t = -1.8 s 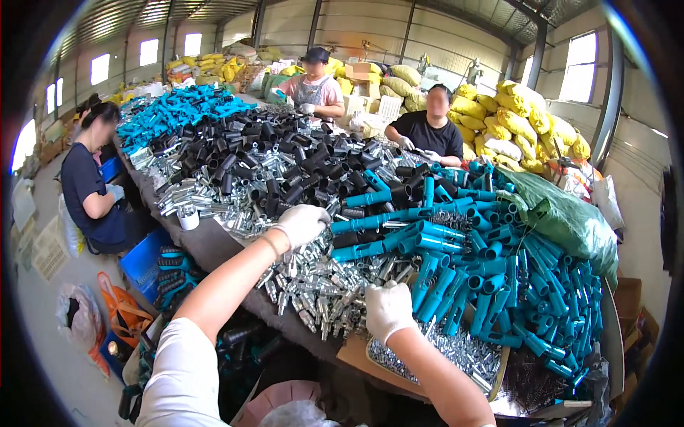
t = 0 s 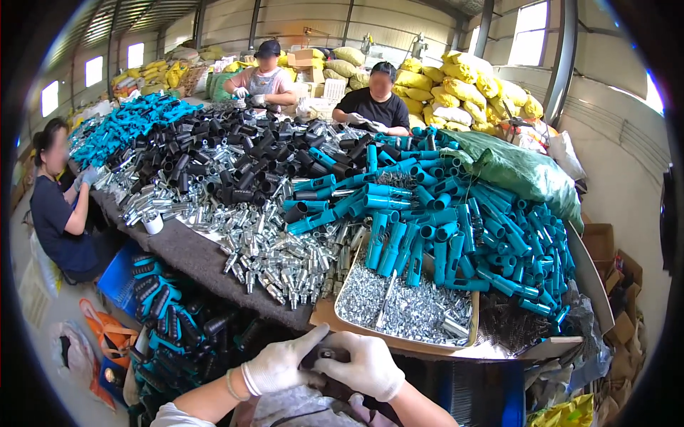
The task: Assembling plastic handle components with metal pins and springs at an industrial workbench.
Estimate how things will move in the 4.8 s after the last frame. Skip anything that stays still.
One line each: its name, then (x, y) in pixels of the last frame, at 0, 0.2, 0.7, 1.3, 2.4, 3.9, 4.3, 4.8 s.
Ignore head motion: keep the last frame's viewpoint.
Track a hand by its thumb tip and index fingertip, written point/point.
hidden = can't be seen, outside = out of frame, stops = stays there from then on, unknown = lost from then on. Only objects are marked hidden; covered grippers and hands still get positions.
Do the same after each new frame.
shiny metal tube: (316, 358) (297, 348) (265, 345) (330, 389) (334, 398) (354, 397) (334, 389) (307, 376)
short metal fitting: hidden hidden (341, 340) (363, 398) (359, 399) (380, 393) (354, 379) (328, 361)
thin metal pin: hidden hidden hidden hidden hidden hidden (461, 392) (314, 404)
left hand: (323, 383)/(324, 327) (310, 359)/(291, 310) (250, 341)/(232, 307) (326, 394)/(331, 374) (340, 408)/(346, 398) (365, 402)/(368, 392) (336, 394)/(341, 383) (309, 386)/(311, 367)
right hand: (318, 362)/(325, 347) (318, 280)/(335, 278) (339, 337)/(338, 336) (352, 405)/(351, 390) (456, 389)/(456, 385) (475, 328)/(473, 321) (461, 391)/(457, 385) (323, 413)/(310, 413)

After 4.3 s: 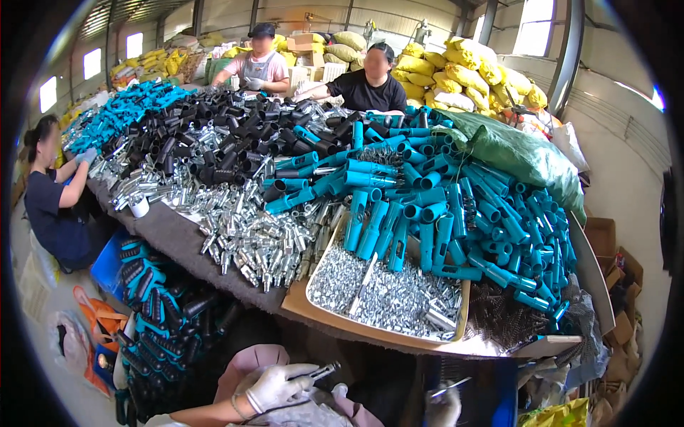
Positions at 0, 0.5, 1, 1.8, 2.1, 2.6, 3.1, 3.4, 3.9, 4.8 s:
shiny metal tube: (312, 376) (278, 361) (272, 356) (286, 350) (296, 355) (360, 281) (350, 284) stops
short metal fitting: (332, 367) (300, 346) (290, 340) (304, 337) (315, 343) hidden hidden hidden hidden hidden
thin metal pin: (450, 386) (285, 390) (292, 397) (296, 382) (305, 380) (320, 373) (313, 364) (311, 367) (312, 301) (305, 341)
left hand: (312, 382)/(318, 370) (278, 371)/(283, 351) (272, 367)/(278, 349) (285, 360)/(292, 342) (298, 360)/(302, 342) (362, 285)/(365, 271) (289, 298)/(290, 295) (288, 295)/(290, 294) (284, 310)/(282, 300) (292, 307)/(288, 295)
right hand: (450, 386)/(446, 379) (293, 401)/(281, 399) (300, 391)/(289, 398) (309, 395)/(296, 388) (315, 395)/(306, 388) (328, 379)/(317, 379) (323, 384)/(313, 379) (322, 385)/(312, 380) (320, 323)/(321, 315) (313, 294)/(315, 287)

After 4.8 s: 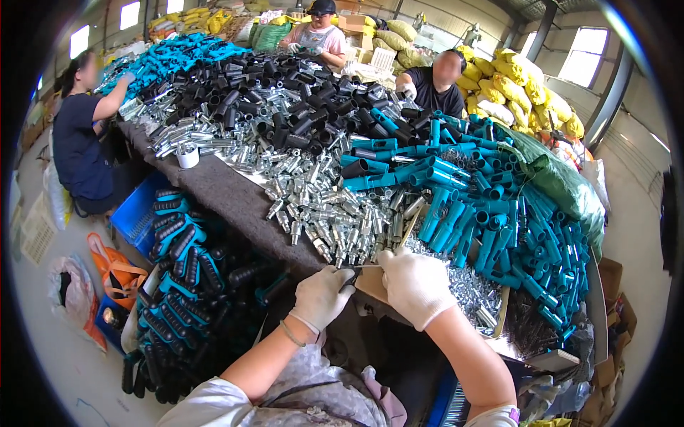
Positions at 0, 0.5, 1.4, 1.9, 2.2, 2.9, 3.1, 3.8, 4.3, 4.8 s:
shiny metal tube: (424, 274) (424, 274) (424, 274) (424, 274) (424, 274) (424, 274) (424, 274) (424, 274) (426, 266) (396, 383)
thin metal pin: (370, 323) (361, 343) (364, 337) (356, 339) (357, 339) (361, 349) (360, 345) (384, 344) (421, 343) (423, 331)
left hand: (353, 288)/(350, 275) (351, 284)/(348, 280) (360, 360)/(363, 359) (363, 360)/(366, 358) (364, 360)/(362, 353) (365, 347)/(367, 348) (362, 343)/(364, 345) (379, 332)/(383, 331) (414, 279)/(422, 266) (389, 387)/(397, 372)
right hand: (389, 279)/(390, 272) (376, 360)/(363, 359) (363, 368)/(359, 350) (359, 369)/(365, 350) (363, 367)/(368, 351) (373, 364)/(373, 357) (374, 366)/(371, 360) (396, 354)/(392, 351) (437, 357)/(430, 358) (436, 346)/(434, 345)

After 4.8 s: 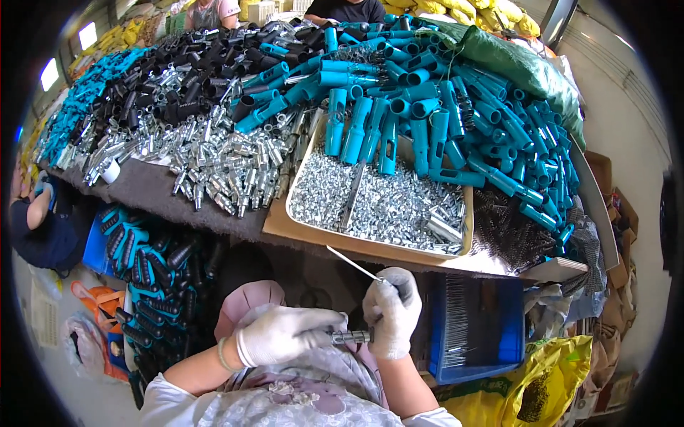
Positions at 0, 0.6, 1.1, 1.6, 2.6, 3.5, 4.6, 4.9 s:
shiny metal tube: (337, 337) (296, 325) (293, 329) (299, 337) (303, 338) (287, 322) (288, 318) hidden
short metal fitting: (362, 336) (322, 323) (318, 328) (325, 336) (329, 335) (310, 317) hidden hidden
thin metal pin: (357, 267) (373, 320) (371, 325) (358, 329) (345, 331) hidden hidden hidden
teal plastic sleeve: hidden hidden hidden hidden hidden (524, 195) (356, 298) hidden
left hand: (331, 344)/(341, 323) (298, 338)/(302, 319) (295, 337)/(301, 320) (303, 356)/(311, 330) (307, 350)/(311, 331) (292, 335)/(289, 316) (288, 334)/(297, 314) (289, 340)/(295, 325)
right hand: (378, 282)/(377, 281) (390, 327)/(389, 322) (387, 328)/(386, 319) (357, 335)/(356, 329) (352, 331)/(329, 318) (506, 211)/(511, 195) (384, 310)/(375, 293) (359, 313)/(353, 297)

